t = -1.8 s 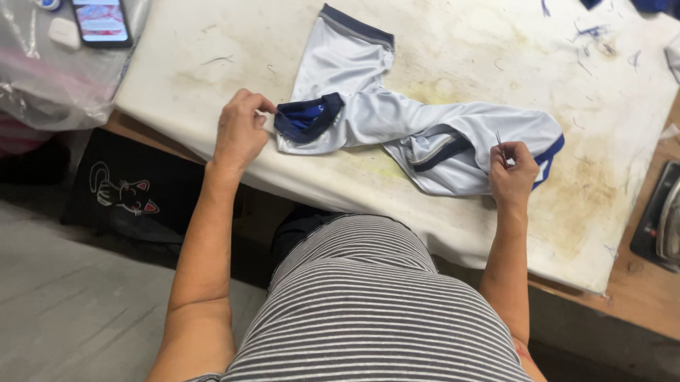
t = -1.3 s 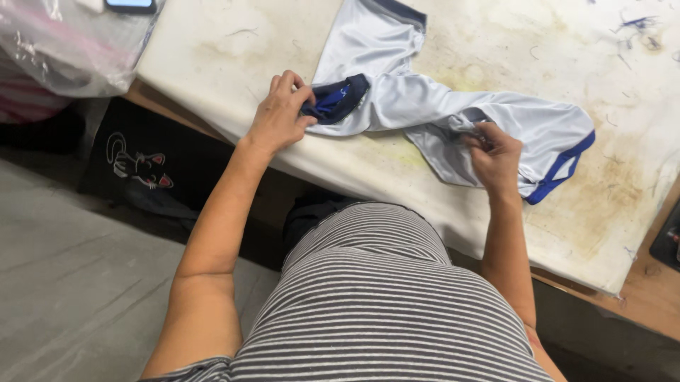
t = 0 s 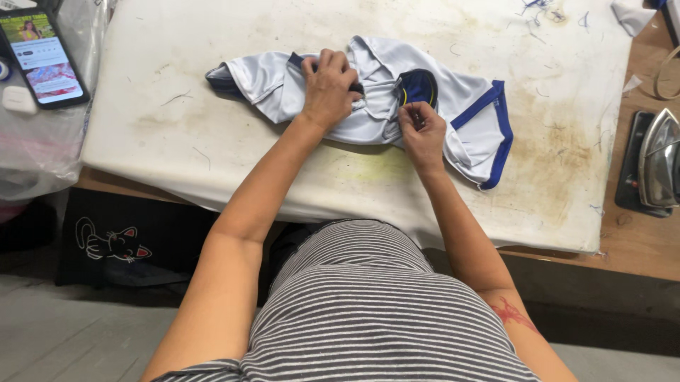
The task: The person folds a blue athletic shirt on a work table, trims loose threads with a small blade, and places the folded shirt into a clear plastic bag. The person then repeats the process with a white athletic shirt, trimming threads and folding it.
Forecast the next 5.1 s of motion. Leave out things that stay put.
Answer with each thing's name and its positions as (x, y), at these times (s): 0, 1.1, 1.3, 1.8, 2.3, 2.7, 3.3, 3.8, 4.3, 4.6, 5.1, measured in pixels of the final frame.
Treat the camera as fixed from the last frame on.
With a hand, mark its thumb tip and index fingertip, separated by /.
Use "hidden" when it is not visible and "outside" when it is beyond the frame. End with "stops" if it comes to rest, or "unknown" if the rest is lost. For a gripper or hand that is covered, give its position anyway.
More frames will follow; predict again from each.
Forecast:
white athletic shirt with blue trim: (377, 95) (359, 93) (360, 91) (363, 92) (362, 94) (363, 93) (362, 94) (365, 102) (366, 98) (367, 99) (353, 101)
small black thread snips: (415, 117) (373, 125) (374, 124) (382, 123) (377, 127) (379, 123) (372, 127) (369, 136) (384, 121) (386, 132) (448, 110)
left hand: (362, 97)/(356, 84) (355, 128)/(360, 120) (357, 127)/(362, 122) (362, 128)/(368, 122) (365, 132)/(370, 125) (365, 132)/(369, 124) (360, 131)/(366, 128) (357, 134)/(363, 130) (368, 144)/(354, 110) (353, 135)/(342, 101) (221, 44)/(211, 28)
right hand: (397, 106)/(400, 108) (372, 131)/(386, 128) (371, 130)/(388, 126) (382, 125)/(390, 127) (379, 129)/(384, 136) (383, 126)/(385, 134) (373, 132)/(384, 130) (376, 138)/(385, 136) (387, 110)/(380, 120) (379, 137)/(390, 137) (428, 114)/(448, 117)

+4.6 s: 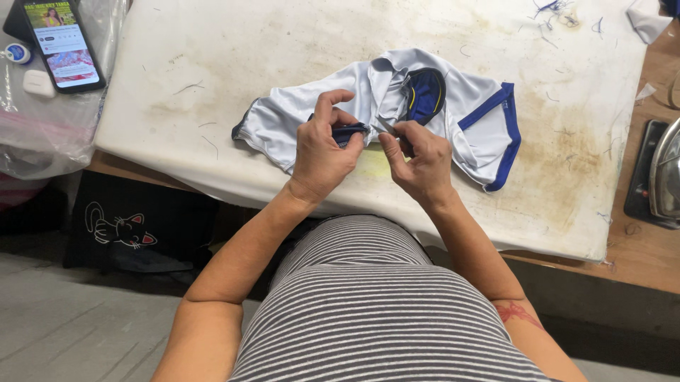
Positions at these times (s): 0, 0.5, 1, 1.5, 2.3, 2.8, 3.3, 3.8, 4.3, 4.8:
white athletic shirt with blue trim: (374, 98) (360, 99) (355, 93) (355, 93) (386, 122) (357, 71) (366, 82) (342, 76) (344, 90) (353, 88)
small black thread snips: (391, 129) (455, 112) (449, 118) (421, 66) (468, 52) (387, 81) (337, 126) (356, 102) (383, 110) (347, 124)
left hand: (358, 130)/(349, 96) (234, 37)/(225, 20) (487, 350)/(534, 358) (484, 238)/(510, 172) (373, 85)/(394, 16) (335, 104)/(342, 88) (310, 114)/(310, 120) (317, 136)/(318, 131) (315, 130)/(329, 106) (324, 130)/(338, 106)
right hand: (384, 134)/(394, 135) (435, 115)/(455, 118) (437, 110)/(445, 113) (396, 72)/(395, 66) (427, 60)/(421, 36) (355, 106)/(348, 85) (322, 132)/(312, 116) (333, 127)/(335, 122) (368, 101)/(364, 108) (341, 124)/(351, 130)

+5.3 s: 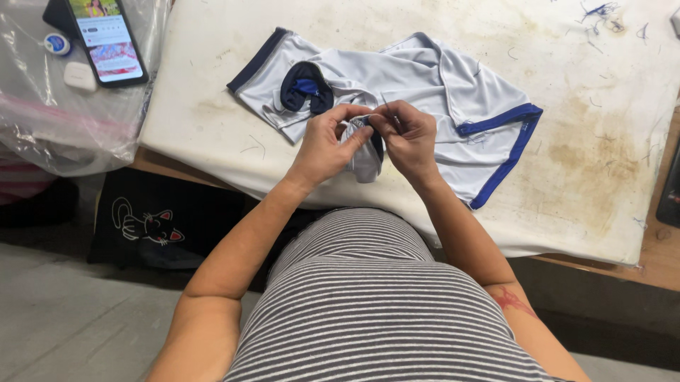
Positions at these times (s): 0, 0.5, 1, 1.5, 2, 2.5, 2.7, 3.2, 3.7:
white athletic shirt with blue trim: (404, 85) (398, 87) (400, 88) (402, 86) (402, 85) (393, 95) (393, 97) (377, 116) (425, 99)
small black thread snips: (391, 115) hidden hidden hidden hidden (435, 109) (441, 117) (399, 83) (374, 60)
left hand: (372, 130)/(371, 108) (370, 125)/(374, 115) (371, 128)/(377, 118) (374, 126)/(381, 117) (376, 126)/(382, 117) (387, 183)/(403, 169) (315, 101)/(314, 85) (324, 87)/(325, 91) (341, 95)/(341, 92)
right hand: (373, 115)/(375, 117) (417, 107)/(405, 121) (388, 122)/(391, 133) (392, 122)/(393, 134) (391, 121)/(391, 133) (418, 106)/(424, 114) (430, 113)/(436, 112) (376, 100)/(372, 81) (355, 81)/(353, 85)

